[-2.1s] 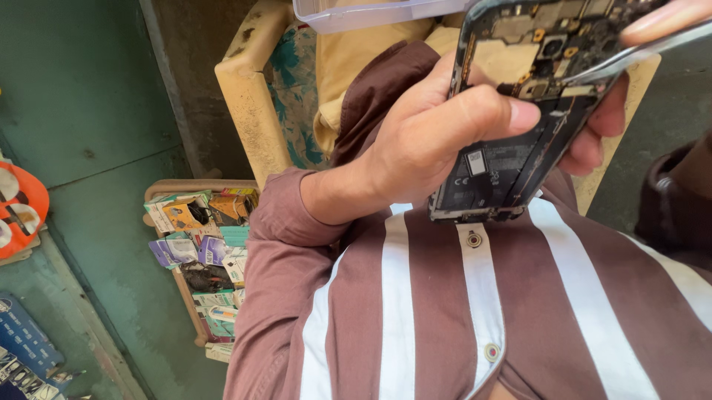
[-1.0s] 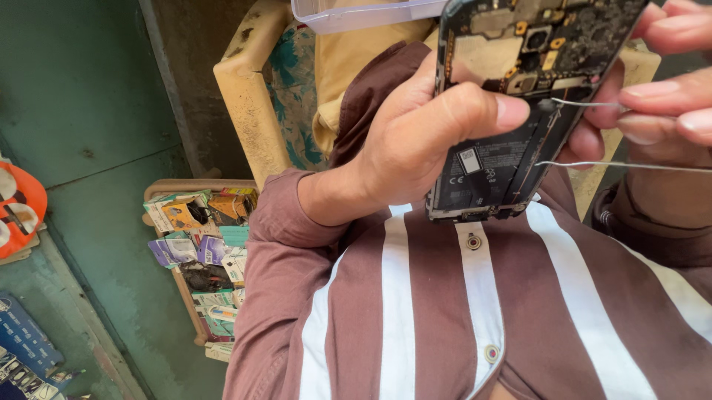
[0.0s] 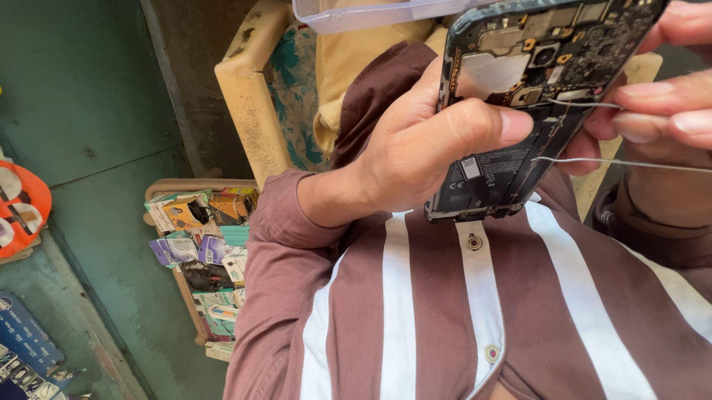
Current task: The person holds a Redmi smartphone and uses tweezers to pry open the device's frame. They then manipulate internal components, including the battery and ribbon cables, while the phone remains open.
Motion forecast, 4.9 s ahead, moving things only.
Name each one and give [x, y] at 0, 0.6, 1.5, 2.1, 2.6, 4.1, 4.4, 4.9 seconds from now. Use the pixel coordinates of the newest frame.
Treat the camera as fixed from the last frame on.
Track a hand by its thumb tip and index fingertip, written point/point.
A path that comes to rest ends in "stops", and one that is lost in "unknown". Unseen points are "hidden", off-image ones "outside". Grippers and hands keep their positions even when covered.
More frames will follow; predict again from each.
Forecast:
opened black smartphone: [536, 102] [541, 106] [540, 102] [536, 101] [538, 102] [541, 119] stops
left hand: [505, 129]/[561, 87] [513, 135]/[560, 98] [513, 124]/[563, 57] [511, 124]/[562, 50] [511, 125]/[548, 80] [507, 106]/[594, 79] [506, 114]/[599, 76] [516, 113]/[579, 128]

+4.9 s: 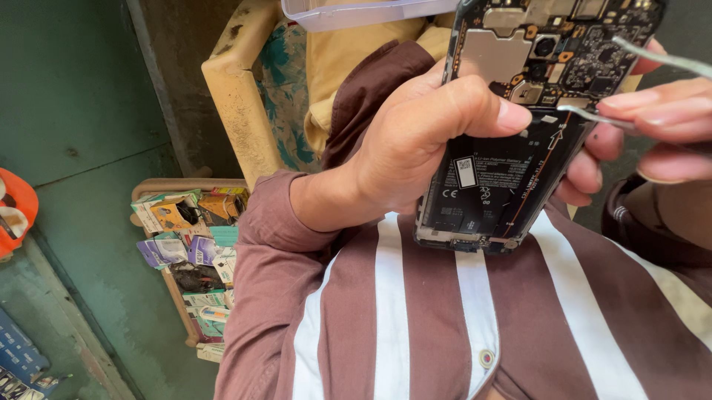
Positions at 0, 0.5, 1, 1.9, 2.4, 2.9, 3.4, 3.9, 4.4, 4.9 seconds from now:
opened black smartphone: [535, 120] [533, 114] [532, 112] [532, 118] [538, 105] [535, 114] [538, 121] [540, 112] stops
curved metal tweezers: hidden [678, 91] [673, 103] [681, 101] [684, 122] [682, 123] [699, 125] [694, 117] [693, 116] [690, 106]
left hand: [508, 118]/[570, 133] [508, 113]/[537, 128] [505, 115]/[526, 112] [508, 125]/[561, 95] [519, 117]/[603, 41] [507, 120]/[603, 37] [505, 129]/[612, 31] [509, 122]/[602, 24] [515, 117]/[607, 38] [517, 114]/[609, 31]

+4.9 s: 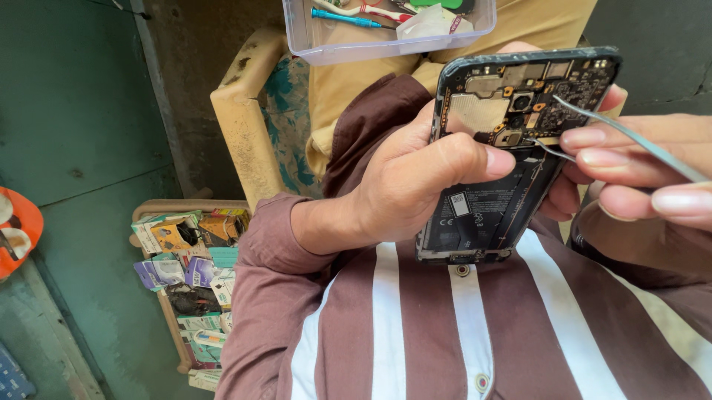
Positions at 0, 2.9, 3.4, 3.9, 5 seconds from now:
opened black smartphone: [516, 153] [515, 152] [511, 137] [509, 145] [481, 132]
curved metal tweezers: [652, 149] [684, 155] [679, 142] [670, 124] [553, 75]
left hand: [493, 160]/[572, 89] [508, 170]/[535, 147] [506, 143]/[542, 116] [503, 138]/[536, 116] [418, 141]/[457, 30]
right hand: [618, 207]/[616, 193] outside unknown

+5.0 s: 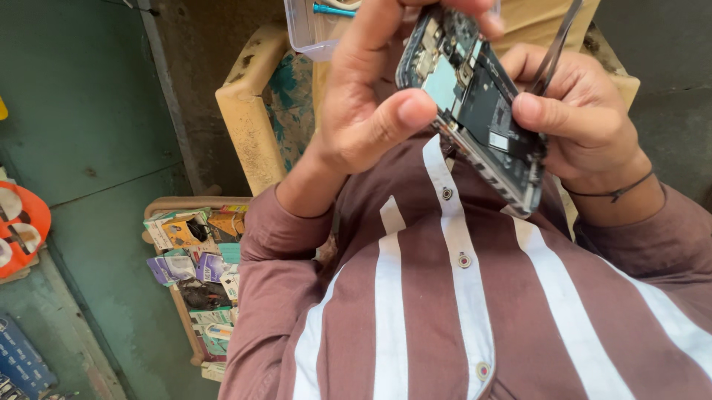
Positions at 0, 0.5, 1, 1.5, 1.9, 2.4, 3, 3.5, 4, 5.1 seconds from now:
opened black smartphone: [481, 106] [496, 150] [495, 162] [492, 163] [493, 151] [482, 134] [480, 131] [454, 184] [460, 181] [459, 174]
curved metal tweezers: [556, 47] [568, 55] [558, 67] [553, 68] [548, 54] [521, 58] [515, 52] [569, 92] [617, 126] [593, 213]
left hand: [412, 106]/outside [458, 136]/[441, 88] [422, 107]/[456, 88] [419, 133]/[454, 116] [423, 175]/[446, 102] [415, 147]/[443, 82] [402, 140]/[443, 76] [454, 165]/[438, 134] [467, 161]/[437, 135] [468, 143]/[439, 130]
right hand: [527, 100]/[504, 105] [537, 118]/[500, 126] [533, 128]/[496, 134] [531, 131]/[496, 134] [532, 108]/[484, 118] [512, 102]/[467, 112] [512, 102]/[462, 110] [560, 68]/[517, 85] [610, 146]/[588, 130] [525, 205]/[560, 185]

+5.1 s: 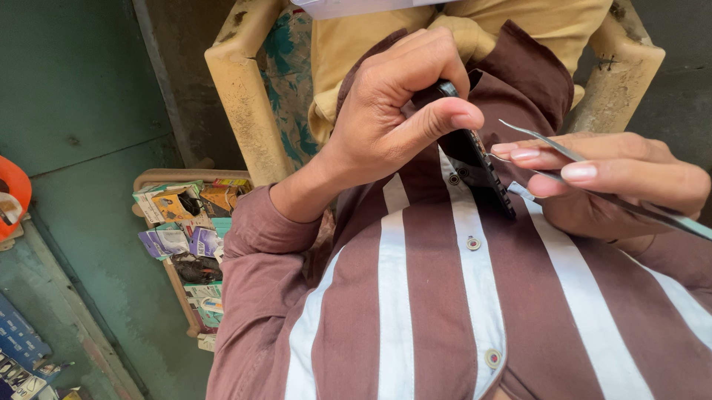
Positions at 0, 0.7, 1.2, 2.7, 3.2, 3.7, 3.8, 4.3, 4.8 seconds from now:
curved metal tweezers: [617, 198] [616, 211] [610, 198] [597, 197] [596, 200] [600, 206] [599, 209] [599, 221] [571, 223]
left hand: [483, 117]/[448, 102] [482, 118]/[452, 100] [466, 123]/[445, 102] [460, 121]/[447, 104] [459, 122]/[447, 105] [465, 121]/[451, 104] [464, 122]/[451, 105] [461, 120]/[447, 106] [458, 119]/[445, 110]
right hand: [539, 187]/[582, 166] [535, 175]/[573, 175] [571, 185]/[559, 174] [523, 180]/[550, 163] [523, 178]/[555, 171] [525, 188]/[555, 175] [530, 190]/[561, 181] [494, 194]/[530, 183] [492, 193]/[527, 186]

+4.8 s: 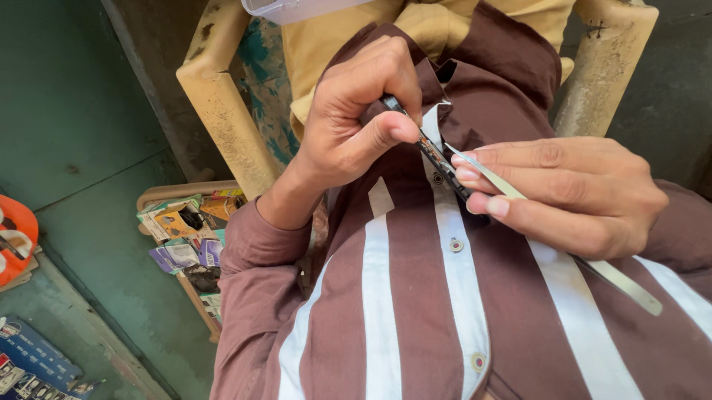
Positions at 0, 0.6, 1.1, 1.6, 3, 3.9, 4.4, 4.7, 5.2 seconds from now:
opened black smartphone: [437, 159] [436, 153] [435, 152] [433, 156] [421, 162] [426, 149] [424, 153] [420, 160] [419, 166]
curved metal tweezers: [551, 228] [546, 229] [544, 230] [544, 235] [594, 161] [585, 158] [595, 130] [510, 156] [466, 174]
left hand: [414, 136]/[410, 120] [420, 135]/[409, 119] [420, 135]/[409, 120] [420, 138]/[409, 120] [363, 168]/[395, 137] [357, 161]/[401, 134] [357, 162]/[401, 135] [358, 166]/[404, 137] [364, 171]/[404, 139]
right hand: [470, 199]/[499, 194] [465, 197]/[500, 192] [467, 195]/[502, 192] [468, 198]/[497, 192] [554, 171]/[561, 151] [550, 171]/[525, 152] [545, 118]/[542, 88] [462, 123]/[457, 109] [442, 118]/[418, 107]

